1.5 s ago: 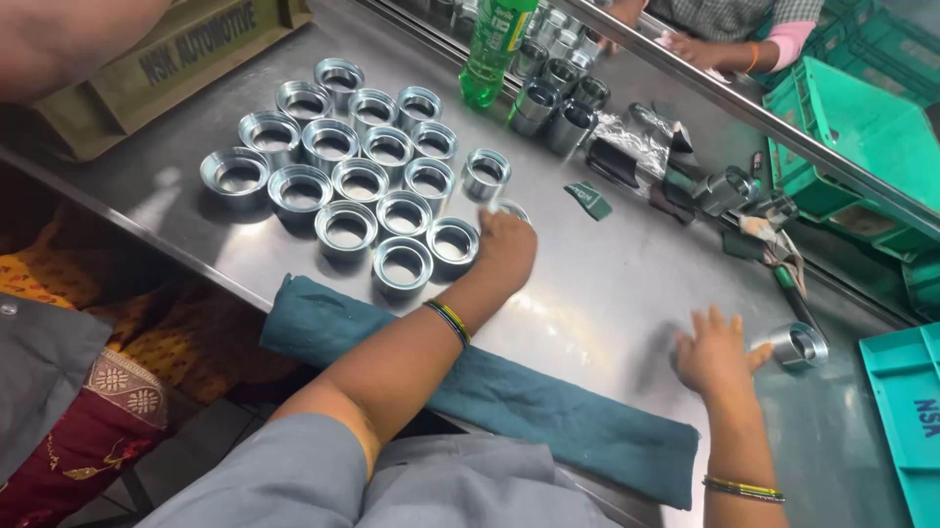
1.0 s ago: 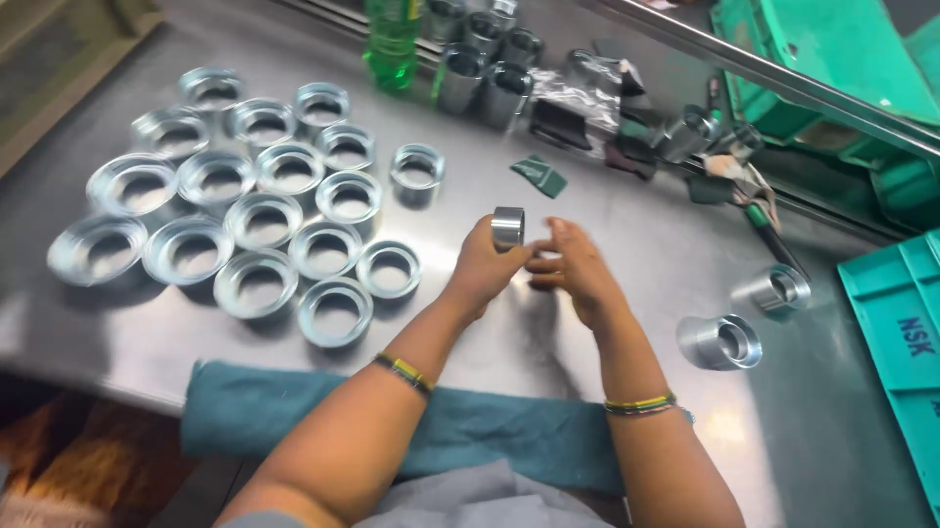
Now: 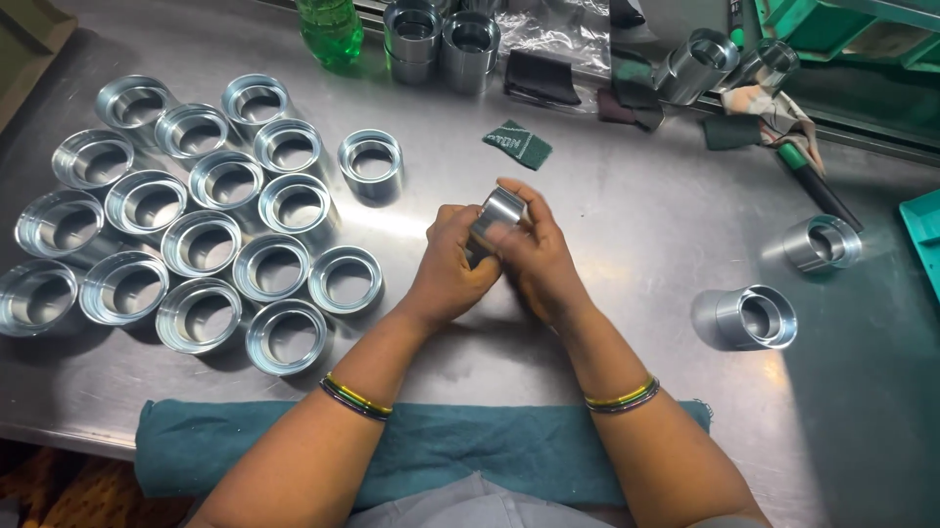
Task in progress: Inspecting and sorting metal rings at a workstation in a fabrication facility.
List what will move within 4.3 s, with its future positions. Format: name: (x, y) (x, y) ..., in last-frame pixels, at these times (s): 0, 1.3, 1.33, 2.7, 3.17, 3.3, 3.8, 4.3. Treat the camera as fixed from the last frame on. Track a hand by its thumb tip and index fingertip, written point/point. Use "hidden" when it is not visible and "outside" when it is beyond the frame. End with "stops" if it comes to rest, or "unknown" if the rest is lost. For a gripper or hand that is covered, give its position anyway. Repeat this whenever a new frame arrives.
shiny metal ring: (501, 214) (655, 228) (663, 229) (711, 266) stops
shiny metal ring: (370, 163) (425, 205) (430, 215) (543, 247) (513, 273) (510, 278) (636, 226) (636, 226)
shiny metal ring: (297, 208) (297, 208) (297, 208) (297, 208) (297, 208) (297, 208) (440, 235) (528, 248)
left hand: (494, 260)/(490, 212) (462, 246)/(434, 218) (465, 251)/(441, 229) (532, 285)/(538, 232) (490, 225)/(516, 241) (497, 204)/(482, 216) (474, 272)/(450, 237) (528, 292)/(531, 248)
right hand: (507, 218)/(496, 195) (619, 238)/(634, 240) (625, 237)/(641, 236) (529, 272)/(548, 221) (565, 254)/(537, 263) (529, 288)/(508, 291) (561, 251)/(561, 240) (528, 273)/(533, 223)

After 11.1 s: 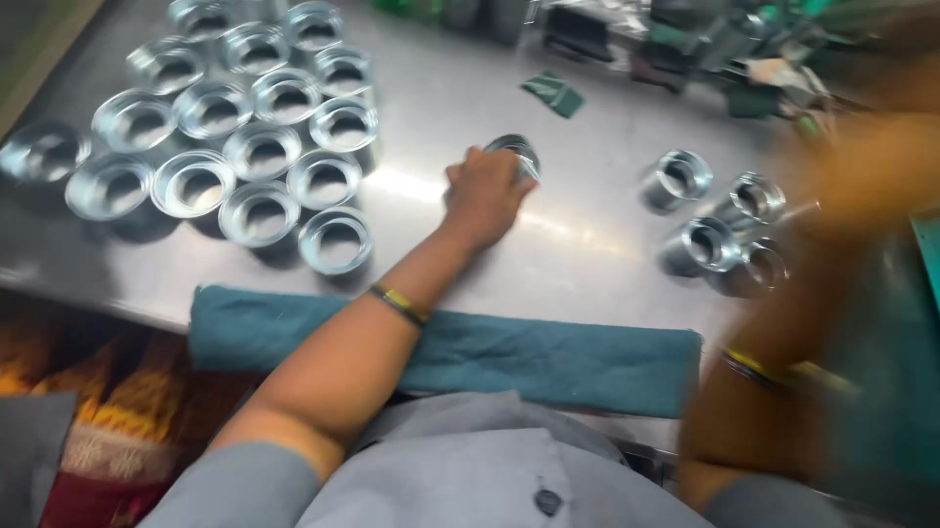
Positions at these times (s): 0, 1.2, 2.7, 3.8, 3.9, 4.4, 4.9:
shiny metal ring: (749, 201) (749, 201) (837, 263) (869, 282) stops
shiny metal ring: (676, 179) (676, 179) (763, 199) (808, 217) stops
shiny metal ring: (755, 267) (755, 267) (826, 315) (856, 337) stops
shiny metal ring: (511, 160) (552, 175) hidden (781, 330) stops
shiny metal ring: (344, 131) (344, 131) (489, 173) (549, 169) (543, 176) (515, 173) (657, 186)
left hand: (531, 194)/(522, 176) (544, 212)/(546, 157) (521, 198)/(500, 187) (539, 212)/(549, 151) (534, 218)/(550, 161) (509, 162)/(509, 155) (442, 159)/(390, 110)
right hand: outside (574, 168)/(559, 134) (744, 220)/(775, 207) (584, 135)/(542, 136) (577, 142)/(538, 140) (551, 161)/(526, 176) (634, 209)/(655, 214)

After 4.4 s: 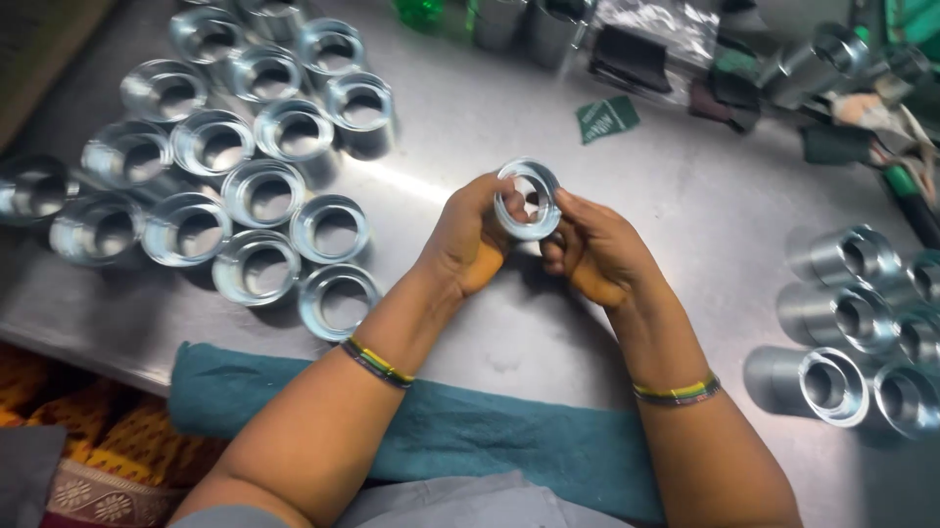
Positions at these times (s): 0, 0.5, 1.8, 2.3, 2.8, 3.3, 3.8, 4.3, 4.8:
shiny metal ring: (527, 199) (685, 215) (803, 270) stops
shiny metal ring: hidden (380, 127) (568, 203) (566, 215) (548, 212) (534, 202) (581, 194) (807, 203) (807, 203)
shiny metal ring: hidden hidden hidden hidden hidden hidden hidden (524, 198) (574, 207)
left hand: (521, 188)/(522, 179) (455, 178)/(403, 126) (558, 257)/(570, 191) (550, 263)/(575, 197) (557, 239)/(564, 210) (494, 171)/(520, 176) (507, 163)/(522, 161) (527, 227)/(502, 194) (557, 247)/(563, 191)
right hand: (565, 190)/(539, 202) (660, 238)/(684, 245) (576, 200)/(571, 167) (593, 185)/(565, 180) (595, 195)/(562, 199) (531, 242)/(573, 163) (556, 222)/(569, 164) (650, 189)/(661, 171) (598, 193)/(545, 197)

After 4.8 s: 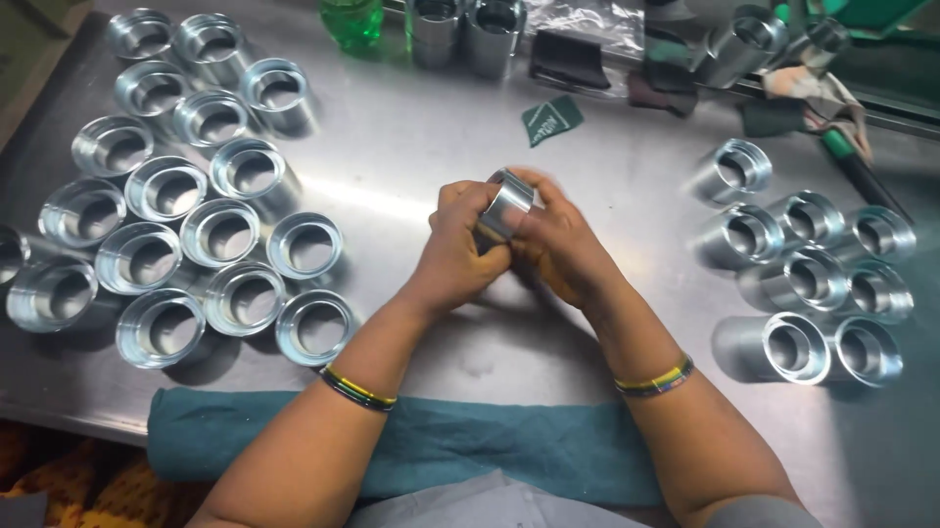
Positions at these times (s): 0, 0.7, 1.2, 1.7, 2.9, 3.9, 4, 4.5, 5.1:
shiny metal ring: (505, 205) (511, 206) (497, 213) (566, 191) (691, 204) stops
shiny metal ring: (253, 175) (253, 175) (253, 175) (255, 170) (524, 215) (498, 219) (501, 250) (747, 253) (712, 277)
shiny metal ring: (305, 246) (305, 246) (305, 246) (305, 246) (305, 246) (305, 246) (305, 246) (420, 193) (495, 197)
left hand: (507, 246)/(505, 192) (508, 257)/(509, 188) (505, 221)/(506, 211) (378, 173)/(291, 153) (514, 260)/(522, 196) (462, 186)/(481, 213) (477, 193)/(490, 228) (515, 215)/(480, 157) (503, 231)/(495, 190)
right hand: (534, 189)/(490, 200) (541, 186)/(511, 189) (523, 207)/(513, 182) (547, 214)/(566, 212) (548, 179)/(512, 196) (546, 189)/(527, 214) (518, 217)/(509, 235) (673, 237)/(679, 230) (531, 167)/(478, 197)

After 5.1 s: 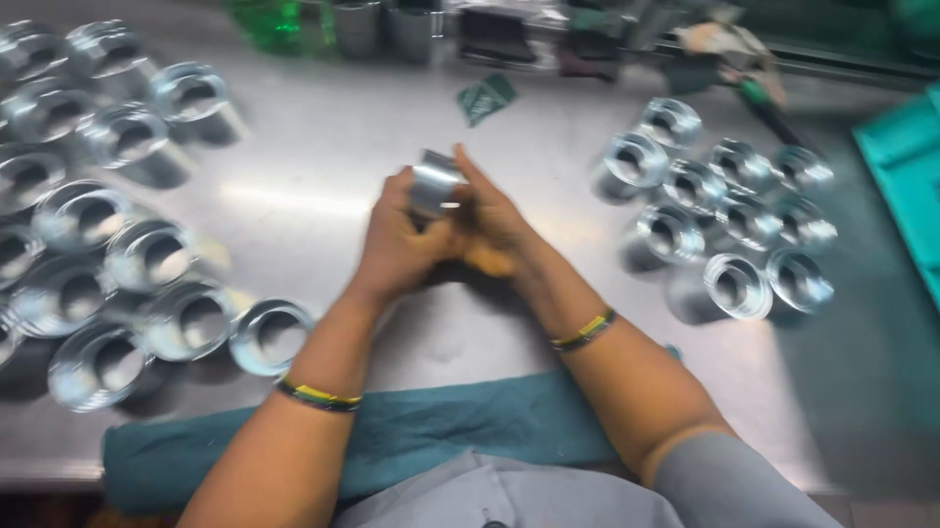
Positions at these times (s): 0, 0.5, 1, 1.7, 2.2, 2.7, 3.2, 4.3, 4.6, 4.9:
shiny metal ring: (629, 166) (629, 166) (629, 166) (629, 166) (629, 166) (644, 212) (652, 238) (677, 249) stops
shiny metal ring: (433, 183) (427, 184) (427, 177) (418, 191) (446, 184) (595, 120) (639, 198) stops
shiny metal ring: (195, 100) (195, 100) (195, 100) (195, 100) (195, 100) (195, 100) (195, 100) (234, 117) (327, 178) (357, 211)
shiny metal ring: (110, 56) (110, 56) (110, 56) (110, 56) hidden hidden hidden (166, 104) (269, 158) (312, 176)
shiny metal ring: (129, 141) (129, 141) (129, 141) (129, 141) (129, 141) (129, 141) (129, 141) (136, 161) (226, 203) (266, 219)
shiny metal ring: hidden hidden hidden hidden hidden hidden hidden (286, 183) (355, 241) (314, 257)
left hand: (445, 216)/(431, 175) (444, 229)/(433, 172) (443, 226)/(429, 166) (379, 160)/(419, 166) (371, 152)/(435, 164) (441, 207)/(418, 181) (343, 161)/(296, 123) (270, 127)/(209, 87) (361, 188)/(313, 139) (440, 241)/(391, 187)
right hand: (464, 148)/(416, 184) (438, 204)/(434, 153) (438, 190)/(433, 146) (402, 213)/(440, 159) (450, 224)/(447, 193) (575, 163)/(602, 120) (631, 244)/(651, 198) (550, 271)/(556, 232) (545, 275)/(553, 236) (542, 274)/(552, 241)

